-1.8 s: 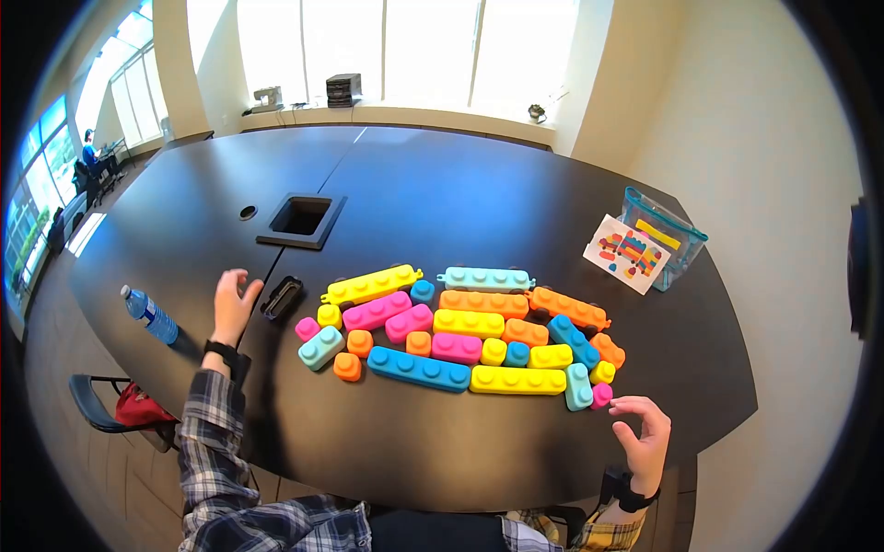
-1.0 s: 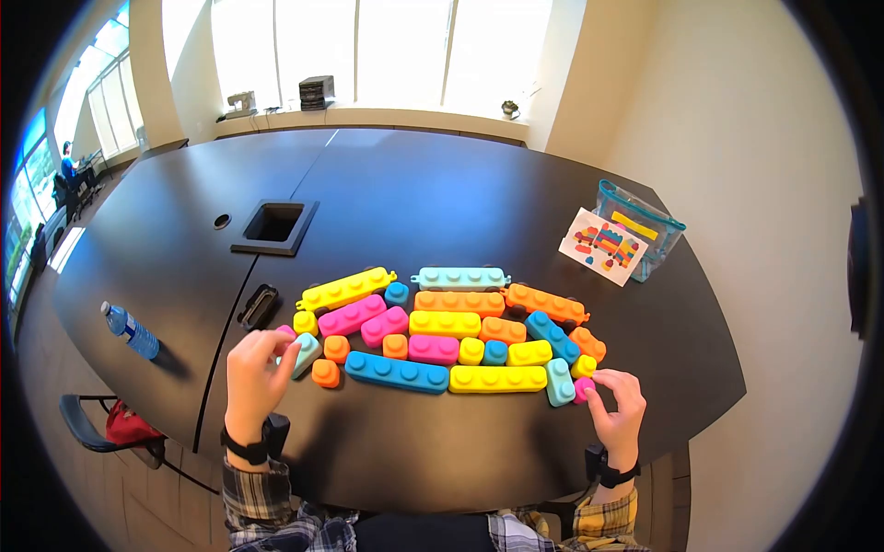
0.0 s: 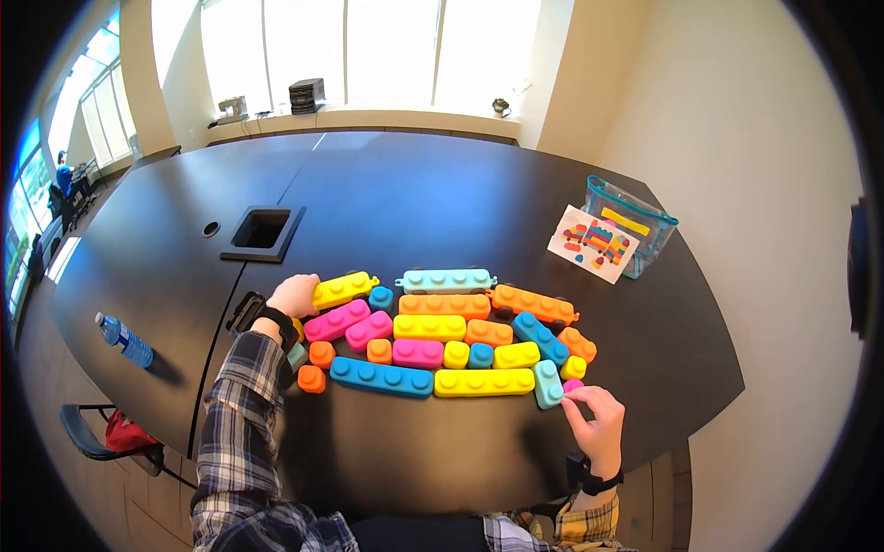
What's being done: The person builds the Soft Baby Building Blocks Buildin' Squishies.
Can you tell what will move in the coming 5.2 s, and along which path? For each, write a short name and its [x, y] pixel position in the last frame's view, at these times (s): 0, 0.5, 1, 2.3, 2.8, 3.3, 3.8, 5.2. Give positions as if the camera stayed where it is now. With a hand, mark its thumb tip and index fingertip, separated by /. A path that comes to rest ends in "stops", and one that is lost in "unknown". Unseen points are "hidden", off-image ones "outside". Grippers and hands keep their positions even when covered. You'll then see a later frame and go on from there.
yellow wheeled base block: [338, 290] [397, 388] [437, 420] [427, 421] stops
small pink one-stud block: [269, 343] [269, 343] [269, 343] [269, 343] [269, 343] [269, 343] [269, 343] [371, 406]
left hand: [316, 308]/[314, 285] [362, 406]/[366, 368] [402, 435]/[410, 405] unknown
right hand: [562, 398]/[570, 393] [536, 404]/[545, 397] [481, 433]/[483, 412] [482, 424]/[478, 413] [480, 423]/[478, 415] [482, 422]/[480, 414] [487, 422]/[481, 408] [482, 425]/[474, 410]

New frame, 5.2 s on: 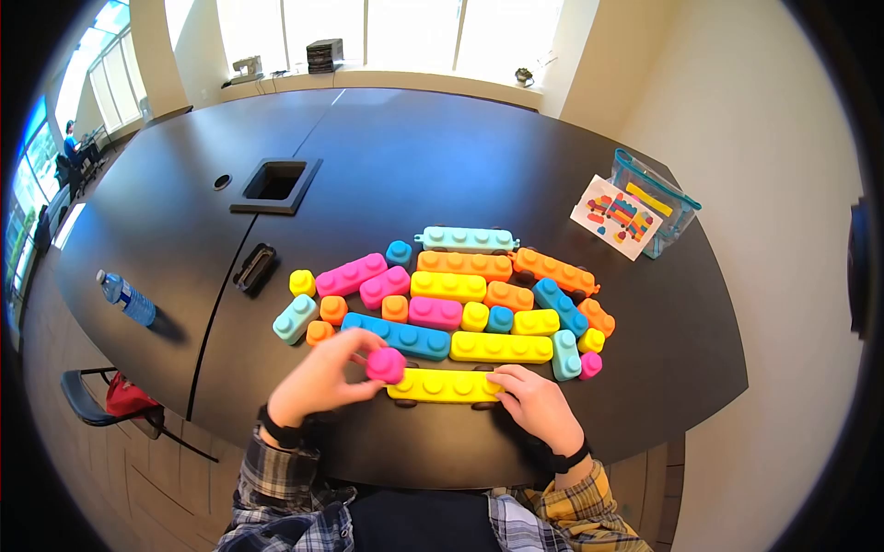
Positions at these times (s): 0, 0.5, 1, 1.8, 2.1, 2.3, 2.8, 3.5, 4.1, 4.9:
small pink one-stud block: [385, 366] [404, 373] [409, 382] stops
pink three-stud block: [351, 273] [351, 273] [351, 273] [351, 273] [351, 273] [351, 273] [352, 274] [355, 258] [467, 375] [466, 384]
left hand: [380, 382]/[381, 349] [400, 388]/[406, 361] [409, 395]/[415, 368] [407, 393]/[409, 362] [408, 394]/[409, 362] [414, 391]/[414, 358] [332, 283]/[327, 268] [331, 272]/[325, 255] [430, 384]/[437, 354] [411, 389]/[414, 369]
right hand: [498, 392]/[491, 376] [504, 391]/[495, 375] [506, 390]/[497, 375] [501, 394]/[494, 375] [501, 395]/[493, 376] [501, 395]/[493, 376] [500, 395]/[492, 375] [518, 391]/[521, 349] [496, 395]/[493, 357] [482, 393]/[480, 369]

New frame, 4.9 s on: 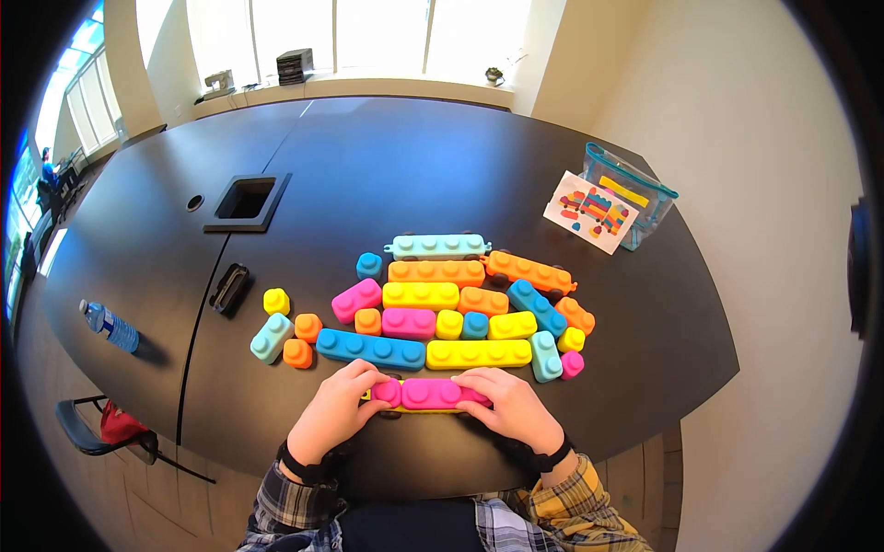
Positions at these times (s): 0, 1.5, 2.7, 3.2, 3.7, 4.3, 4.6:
small yellow one-stud block: [276, 301] [274, 292] [413, 390] stops
left hand: [388, 402]/[389, 382] [275, 297]/[267, 283] [425, 405]/[422, 373] [416, 407]/[420, 373] [383, 398]/[386, 377] [383, 393]/[385, 382] [290, 350]/[274, 311]
right hand: [460, 402]/[455, 377] [481, 396]/[478, 374] stops

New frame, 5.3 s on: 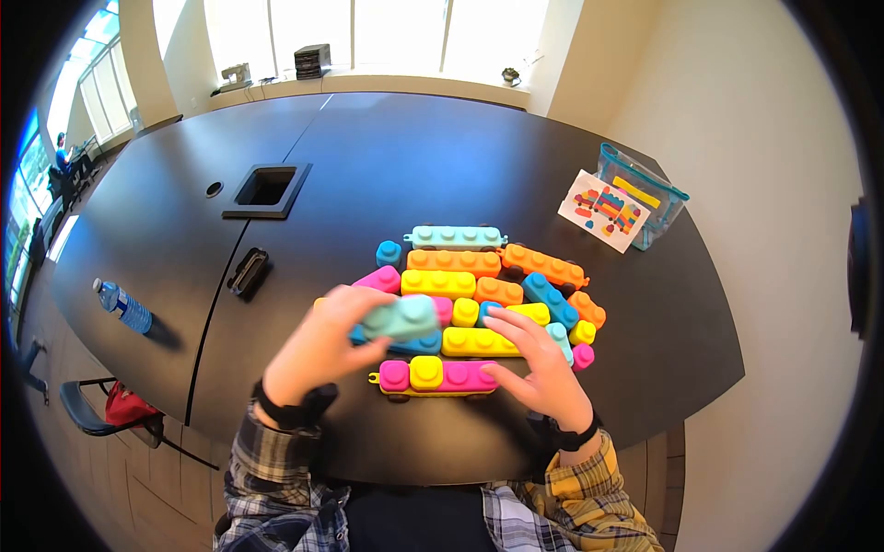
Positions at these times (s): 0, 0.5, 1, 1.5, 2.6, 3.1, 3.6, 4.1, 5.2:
light blue two-stud block: [399, 320] [484, 361] [476, 369] [473, 371] [479, 372] [478, 371] [480, 372] hidden [465, 387]
small orange one-stud block: [327, 309] [327, 309] [327, 309] [327, 309] [327, 309] [327, 298] [451, 364] stops
small orange one-stud block: [316, 335] [316, 335] [316, 335] [316, 335] [316, 335] [316, 335] [316, 335] [316, 335] [479, 350]
left hand: [383, 339]/[393, 296] [415, 387]/[420, 344] [417, 384]/[421, 352] [415, 385]/[419, 351] [320, 325]/[323, 290] [321, 308]/[324, 280] [452, 380]/[461, 348] [454, 392]/[467, 346] [468, 374]/[473, 324]
right hand: [486, 363]/[487, 316] [497, 377]/[493, 336] [479, 382]/[471, 354] [475, 385]/[468, 355] [493, 382]/[497, 340] [491, 389]/[493, 344] [479, 389]/[480, 348] unknown

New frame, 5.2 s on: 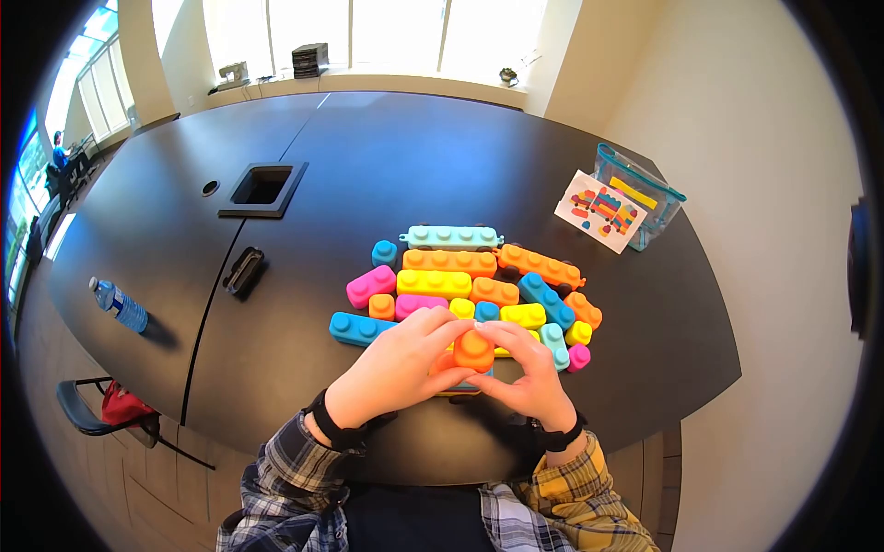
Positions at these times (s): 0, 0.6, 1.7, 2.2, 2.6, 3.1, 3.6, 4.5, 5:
yellow wheeled base block: hidden [435, 392] [433, 394] [469, 349] [339, 257] [343, 272] [335, 274] stops
small pink one-stud block: hidden [384, 374] [388, 377] hidden hidden hidden [296, 277] stops
small yellow one-stud block: hidden [409, 370] [414, 372] [359, 357] [302, 252] [315, 259] stops
light blue two-stud block: [463, 388] [463, 388] [465, 388] [387, 297] [337, 233] [351, 248] stops
small orange one-stud block: [443, 366] [443, 366] [451, 369] [398, 354] [315, 222] [334, 233] stops
small orange one-stud block: [474, 351] [480, 365] [487, 368] [442, 346] [336, 205] [357, 221] stops
light blue wheeled base block: [452, 237] [452, 237] [452, 237] [452, 237] [452, 237] [452, 237] [452, 235] [453, 271] [436, 377]
left hand: [463, 374]/[468, 324] [401, 387]/[416, 348] [397, 393]/[399, 358] [369, 371]/[367, 327] [317, 271]/[299, 243] [324, 284]/[309, 256] [345, 307]/[338, 294] [360, 340]/[349, 316] [403, 398]/[404, 352]
right hand: [468, 378]/[477, 322] [479, 386]/[482, 352] [476, 392]/[476, 357] [461, 374]/[461, 336] [459, 378]/[455, 360] [485, 342]/[485, 324] [486, 237]/[486, 219] [490, 291]/[480, 258] [469, 393]/[462, 360]

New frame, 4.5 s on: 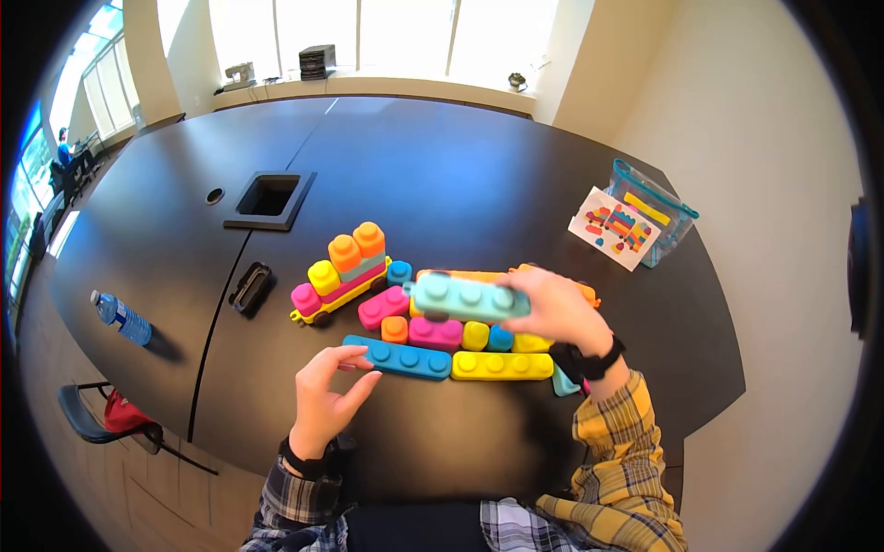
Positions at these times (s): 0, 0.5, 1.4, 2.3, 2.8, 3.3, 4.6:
light blue wheeled base block: [470, 298] [449, 402] [450, 405] [456, 408] [456, 408] [458, 419] [458, 419]
long orange four-stud block: [463, 275] [463, 275] [463, 275] [463, 283] [489, 280] [466, 399] [460, 401]
left hand: [374, 369]/[362, 345] [416, 423]/[417, 378] [415, 419]/[414, 387] [415, 426]/[422, 394] [414, 422]/[418, 390] [406, 406]/[409, 375] [412, 404]/[414, 387]
right hand: [506, 319]/[497, 284] [481, 417]/[475, 385] [498, 411]/[499, 391] [504, 283]/[504, 269] [531, 285]/[538, 267] [519, 398]/[526, 374] [505, 407]/[509, 382]

